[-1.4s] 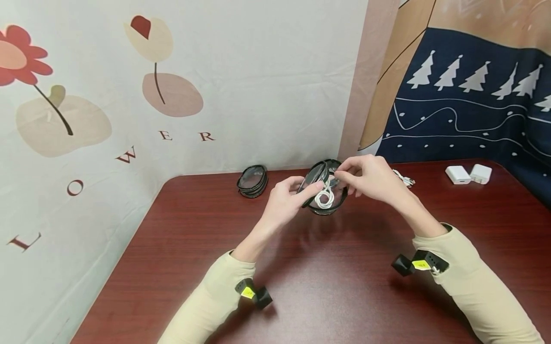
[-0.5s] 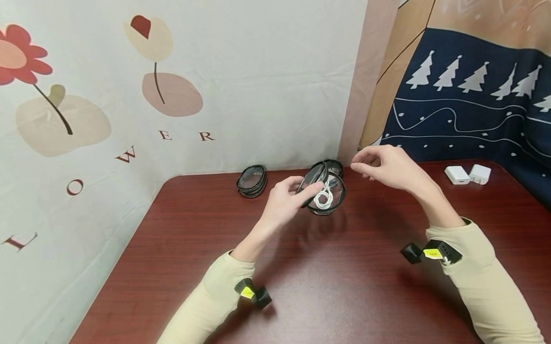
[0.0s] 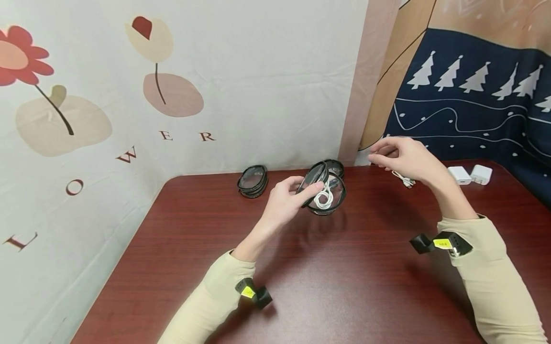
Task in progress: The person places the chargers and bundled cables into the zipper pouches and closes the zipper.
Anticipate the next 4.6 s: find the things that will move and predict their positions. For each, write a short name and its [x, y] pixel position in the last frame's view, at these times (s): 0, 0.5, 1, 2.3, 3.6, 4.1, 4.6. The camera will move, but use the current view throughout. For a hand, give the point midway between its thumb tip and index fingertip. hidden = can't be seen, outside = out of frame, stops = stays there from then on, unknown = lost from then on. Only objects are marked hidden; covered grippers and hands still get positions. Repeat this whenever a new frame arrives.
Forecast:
white charger block: [460, 175] [460, 175] [460, 175] [460, 175] hidden hidden [447, 173]
right hand: [362, 155] [380, 147] [392, 145] [425, 152] unknown

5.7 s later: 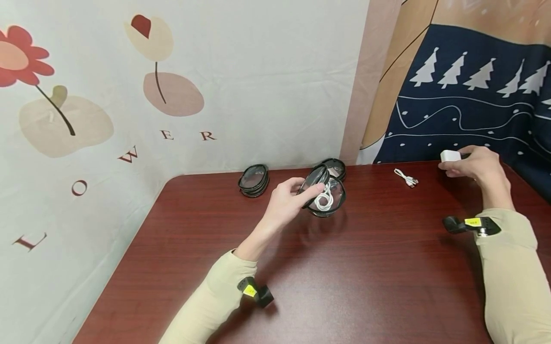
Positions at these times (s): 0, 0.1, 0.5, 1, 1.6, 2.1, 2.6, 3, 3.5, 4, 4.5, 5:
white charger block: [450, 157] [449, 155] [445, 148] [437, 141] [424, 138] [411, 139] [396, 142] [385, 147] [366, 155] [353, 163] [343, 172] [338, 177]
right hand: [449, 160] [448, 157] [443, 149] [435, 141] [418, 136] [403, 141] [389, 144] [375, 149] [356, 158] [343, 168] [334, 176] [328, 182]

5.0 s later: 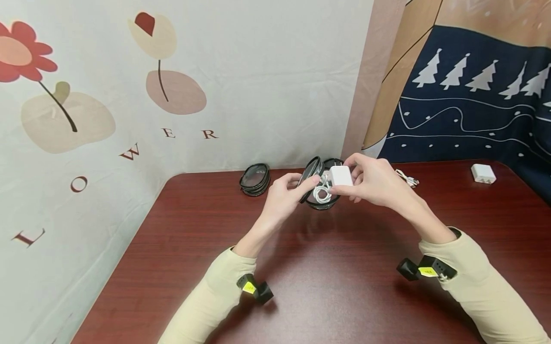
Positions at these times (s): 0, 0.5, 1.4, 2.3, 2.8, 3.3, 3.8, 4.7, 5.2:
clear zipper pouch with black trim: [320, 184] [321, 184] [321, 185] [319, 183] [319, 184] [316, 184] [313, 183] stops
white charger block: [341, 177] [337, 180] [330, 185] [332, 184] [327, 186] [326, 186] [322, 186] [312, 180] [312, 181]
bundled white cable: [322, 193] [322, 194] [319, 197] [318, 192] [316, 198] [316, 200] [312, 200] [307, 193] [304, 190]
right hand: [331, 181] [327, 185] [324, 190] [325, 189] [319, 188] [318, 186] [316, 185] [317, 175] [319, 171]

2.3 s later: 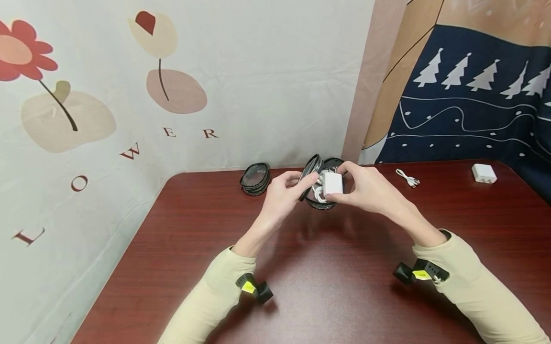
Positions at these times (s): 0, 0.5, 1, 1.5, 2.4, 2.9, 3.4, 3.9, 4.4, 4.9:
white charger block: [333, 183] [328, 186] [327, 185] [323, 185] [312, 179] [313, 181] [316, 186] [320, 184] stops
bundled white cable: [319, 192] [317, 198] [316, 199] [313, 199] [308, 193] [304, 189] [306, 194] hidden hidden hidden
left hand: [303, 176] [305, 177] [307, 178] [306, 178] [304, 177] [305, 180] [310, 184] [304, 176] [310, 181] [313, 190]
right hand: [326, 188] [320, 188] [319, 186] [316, 184] [318, 175] [320, 171] stops

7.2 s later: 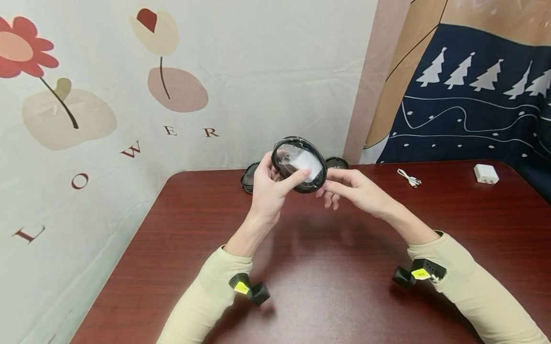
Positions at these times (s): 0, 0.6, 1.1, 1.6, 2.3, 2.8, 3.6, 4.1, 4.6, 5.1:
right hand: [312, 188] [310, 191] [309, 188] [305, 192] [308, 187] [309, 184] [322, 179] [328, 176] stops

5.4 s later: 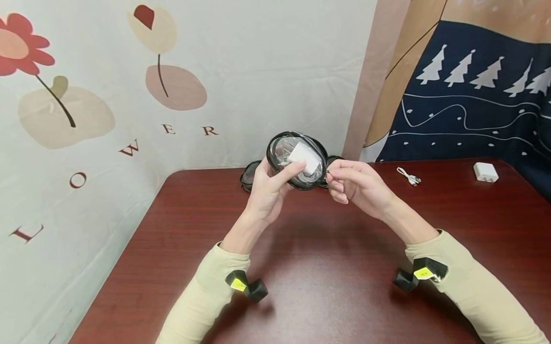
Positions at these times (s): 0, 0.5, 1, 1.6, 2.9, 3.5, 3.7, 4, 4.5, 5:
clear zipper pouch with black trim: [297, 161] [295, 163] [303, 169] [310, 180] [326, 181] [319, 168] [318, 166] [318, 167] [322, 175] [319, 179]
white charger block: [304, 158] [302, 161] [309, 170] [316, 183] [329, 187] [321, 174] [320, 174] [320, 177] [324, 183] [320, 187]
left hand: [291, 154] [292, 158] [300, 164] [310, 175] [321, 183] [306, 169] [305, 169] [306, 171] [310, 178] [309, 183]
right hand: [325, 177] [326, 178] [332, 173] [335, 172] [346, 163] [346, 160] [346, 160] [347, 161] [349, 160] [346, 165]

